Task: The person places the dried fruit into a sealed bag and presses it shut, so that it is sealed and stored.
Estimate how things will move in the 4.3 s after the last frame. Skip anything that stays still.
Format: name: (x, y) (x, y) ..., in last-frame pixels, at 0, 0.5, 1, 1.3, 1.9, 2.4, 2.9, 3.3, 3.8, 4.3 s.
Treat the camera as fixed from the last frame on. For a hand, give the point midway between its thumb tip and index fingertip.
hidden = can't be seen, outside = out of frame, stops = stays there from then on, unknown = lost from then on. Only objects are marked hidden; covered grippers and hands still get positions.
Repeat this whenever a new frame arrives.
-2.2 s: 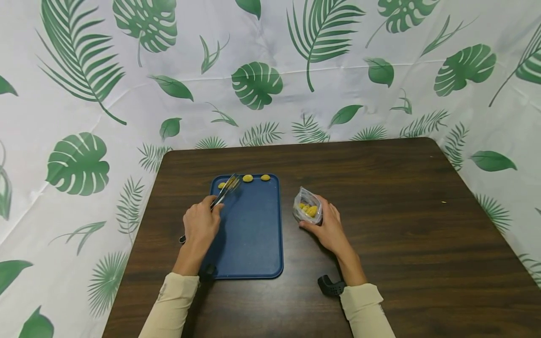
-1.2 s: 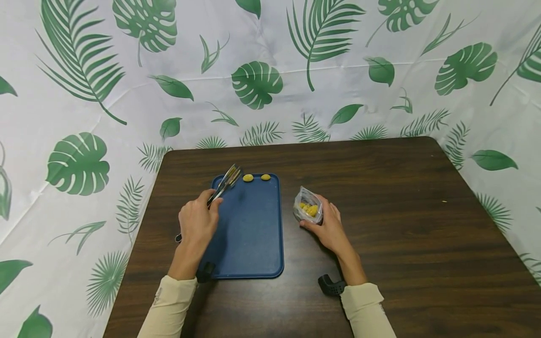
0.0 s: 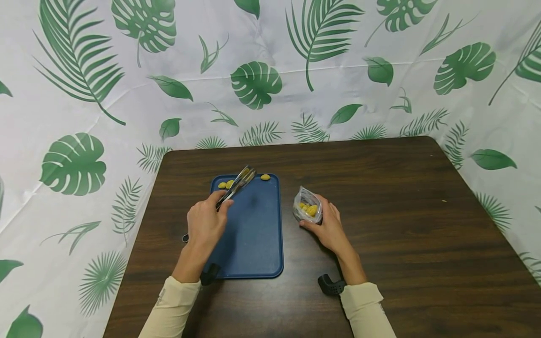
metal tongs: (229, 194) (236, 195) (243, 198) (248, 198) (254, 200) (261, 203) (266, 203) (272, 201) (278, 201) (280, 201)
yellow dried fruit: (249, 175) (257, 176) (265, 178) (270, 180) (277, 184) (283, 188) (290, 188) (297, 188) (303, 188) (305, 189)
left hand: (232, 196) (240, 198) (247, 201) (251, 201) (258, 204) (265, 206) (271, 206) (277, 204) (283, 203) (286, 204)

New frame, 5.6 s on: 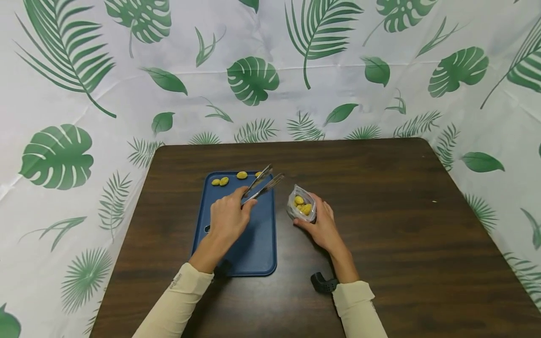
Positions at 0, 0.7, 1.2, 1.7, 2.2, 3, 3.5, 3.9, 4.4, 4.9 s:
metal tongs: (249, 195) (231, 193) (224, 192) (217, 192) (211, 193) (208, 195) stops
left hand: (255, 194) (238, 190) (230, 188) (224, 187) (218, 189) (214, 191) (213, 192) stops

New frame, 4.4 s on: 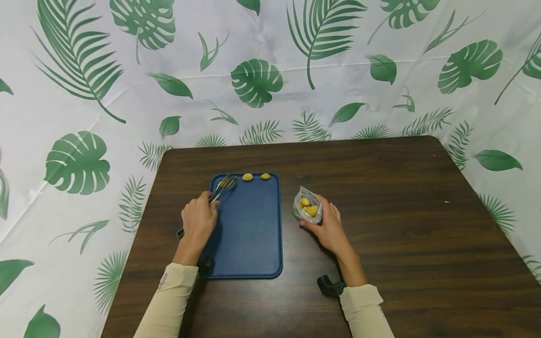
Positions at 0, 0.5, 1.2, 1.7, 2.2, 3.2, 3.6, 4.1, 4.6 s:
metal tongs: (212, 199) (210, 196) (207, 192) (209, 191) (214, 192) (236, 193) (247, 194) (257, 198) (267, 201)
yellow dried fruit: (229, 182) (227, 178) (226, 170) (230, 168) (236, 168) (259, 172) (269, 176) (280, 181) (292, 185)
left hand: (217, 197) (215, 196) (212, 191) (214, 190) (220, 191) (241, 194) (250, 197) (260, 200) (270, 205)

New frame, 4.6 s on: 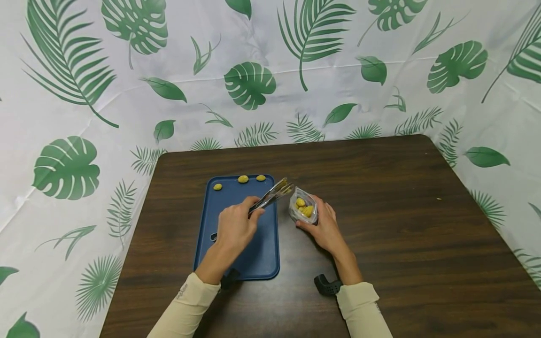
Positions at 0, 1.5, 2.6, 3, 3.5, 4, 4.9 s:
metal tongs: (262, 202) (264, 202) (230, 199) (221, 198) (213, 198) (203, 199) (200, 203)
yellow dried fruit: (287, 186) (298, 200) stops
left hand: (265, 206) (271, 203) (237, 197) (227, 195) (219, 195) (210, 195) (204, 199)

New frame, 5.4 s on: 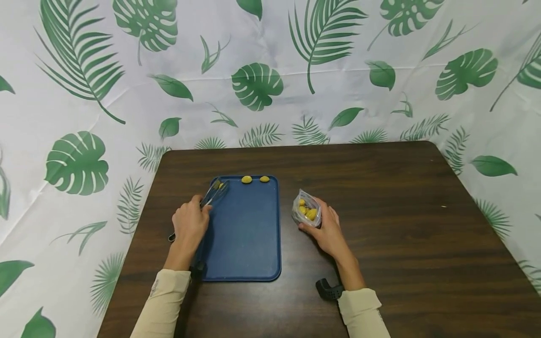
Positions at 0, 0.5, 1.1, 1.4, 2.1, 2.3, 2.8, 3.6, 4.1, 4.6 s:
metal tongs: (203, 205) (204, 204) (204, 199) (206, 197) (221, 200) (227, 199) (241, 201) (261, 205) (272, 206) (279, 207)
yellow dried fruit: (221, 186) (221, 184) (224, 176) (227, 172) (245, 176) (250, 177) (265, 181) (285, 189) (298, 190) (308, 203)
left hand: (209, 201) (209, 202) (210, 198) (212, 197) (226, 199) (231, 200) (246, 203) (266, 207) (277, 208) (286, 208)

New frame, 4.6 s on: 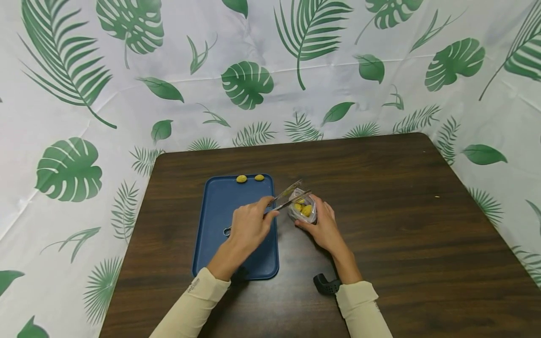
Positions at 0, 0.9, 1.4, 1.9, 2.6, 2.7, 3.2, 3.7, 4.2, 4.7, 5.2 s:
metal tongs: (273, 205) (244, 197) (232, 195) (226, 194) (223, 193) (223, 193) (223, 196) (219, 198) (216, 194) (216, 194) (221, 196)
left hand: (279, 205) (250, 195) (239, 193) (233, 191) (228, 191) (228, 192) (228, 196) (224, 197) (221, 194) (219, 193) (224, 198)

